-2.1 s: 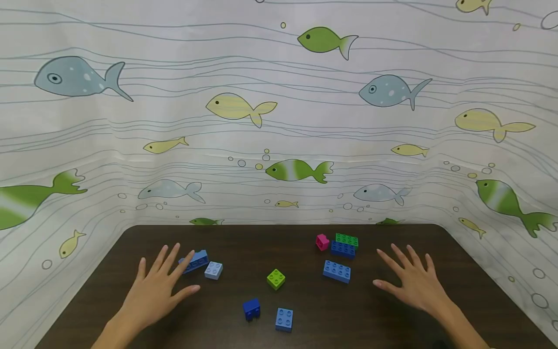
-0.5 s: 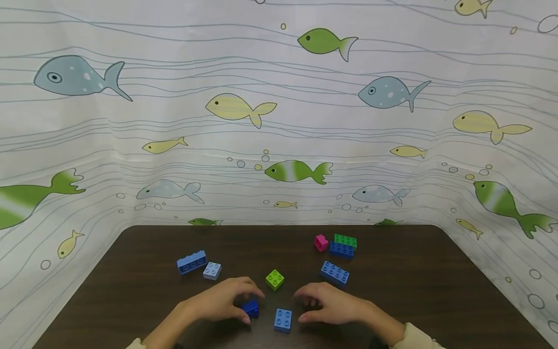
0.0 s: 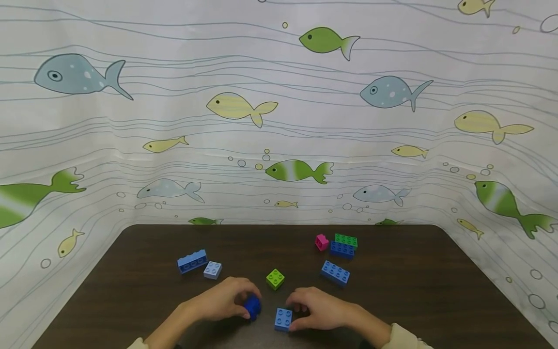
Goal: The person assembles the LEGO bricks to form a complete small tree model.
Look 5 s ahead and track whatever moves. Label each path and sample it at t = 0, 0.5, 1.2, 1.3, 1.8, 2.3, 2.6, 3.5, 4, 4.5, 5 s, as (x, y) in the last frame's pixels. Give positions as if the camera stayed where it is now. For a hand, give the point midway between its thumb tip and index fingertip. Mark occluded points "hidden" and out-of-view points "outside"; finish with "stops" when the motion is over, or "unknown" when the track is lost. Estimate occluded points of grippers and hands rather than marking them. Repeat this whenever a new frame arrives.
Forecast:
small dark blue square brick: (252, 307) (264, 300) (276, 297) (276, 297) (276, 296) (276, 303) stops
small medium-blue square brick: (283, 319) (287, 312) (290, 309) (290, 309) (290, 294) (278, 292) stops
left hand: (251, 312) (259, 303) (268, 301) (267, 301) (267, 301) (267, 302) (267, 301) (267, 301) (270, 299) stops
right hand: (282, 322) (286, 318) (289, 315) (290, 316) (288, 299) (277, 296) stops

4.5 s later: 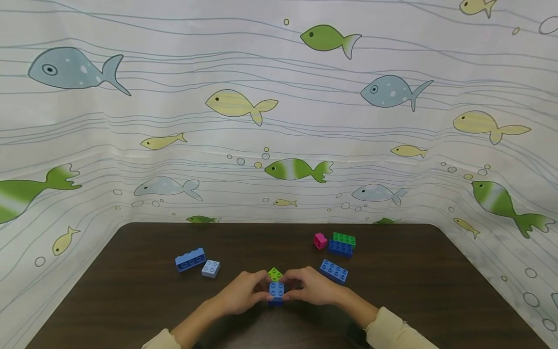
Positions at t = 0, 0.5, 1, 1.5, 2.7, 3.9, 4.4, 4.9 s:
left hand: (269, 294) (269, 295) (268, 296) (265, 276) (256, 274) (272, 287) stops

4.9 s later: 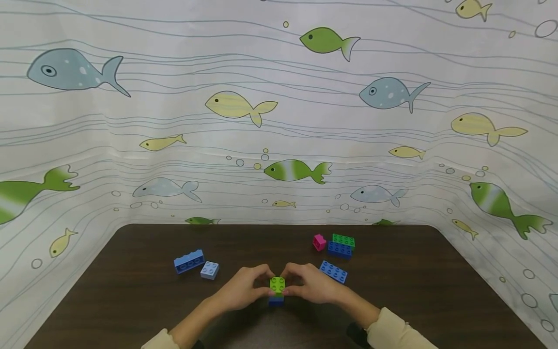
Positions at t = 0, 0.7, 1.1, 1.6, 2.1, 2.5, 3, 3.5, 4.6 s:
long medium-blue brick: (333, 271) (333, 271) (333, 271) (333, 271) (333, 271) (331, 272) (331, 273) (320, 270) (294, 279)
right hand: (277, 291) (276, 290) (276, 290) (282, 284) (320, 270) (329, 275) (327, 277) (316, 272) (286, 283)

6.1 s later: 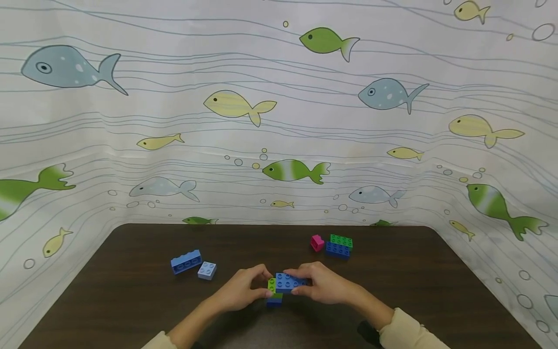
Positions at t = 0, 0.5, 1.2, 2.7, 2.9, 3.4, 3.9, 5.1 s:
long medium-blue brick: (186, 262) (186, 262) (186, 262) (182, 260) (184, 260) (230, 268) (259, 280) (261, 283)
left hand: (268, 291) (268, 291) (243, 267) (176, 263) (178, 263) (224, 273) (256, 282) (261, 285)

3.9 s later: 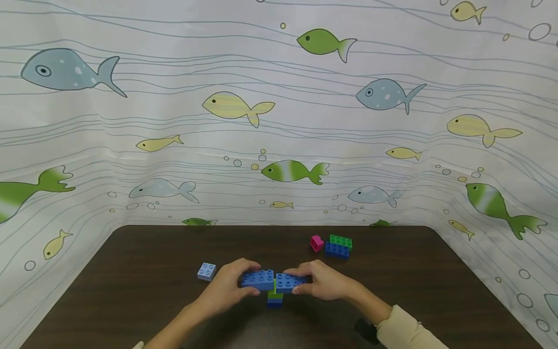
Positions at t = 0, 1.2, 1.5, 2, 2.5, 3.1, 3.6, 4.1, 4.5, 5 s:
right hand: (282, 286) (283, 286) (283, 286) (283, 285) (283, 285) (284, 285) (283, 287) (308, 264) (333, 258) (334, 256)

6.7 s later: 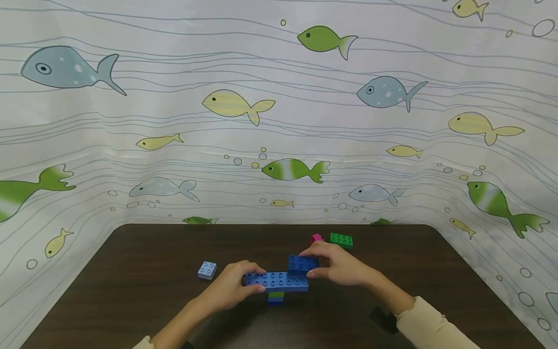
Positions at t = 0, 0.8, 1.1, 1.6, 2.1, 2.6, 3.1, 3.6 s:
long dark blue brick: (303, 265) (286, 275) stops
left hand: (261, 285) (261, 284) (261, 284) (261, 283) (270, 276) stops
right hand: (299, 269) (280, 280) (280, 279) (280, 280) (280, 279) (288, 277) stops

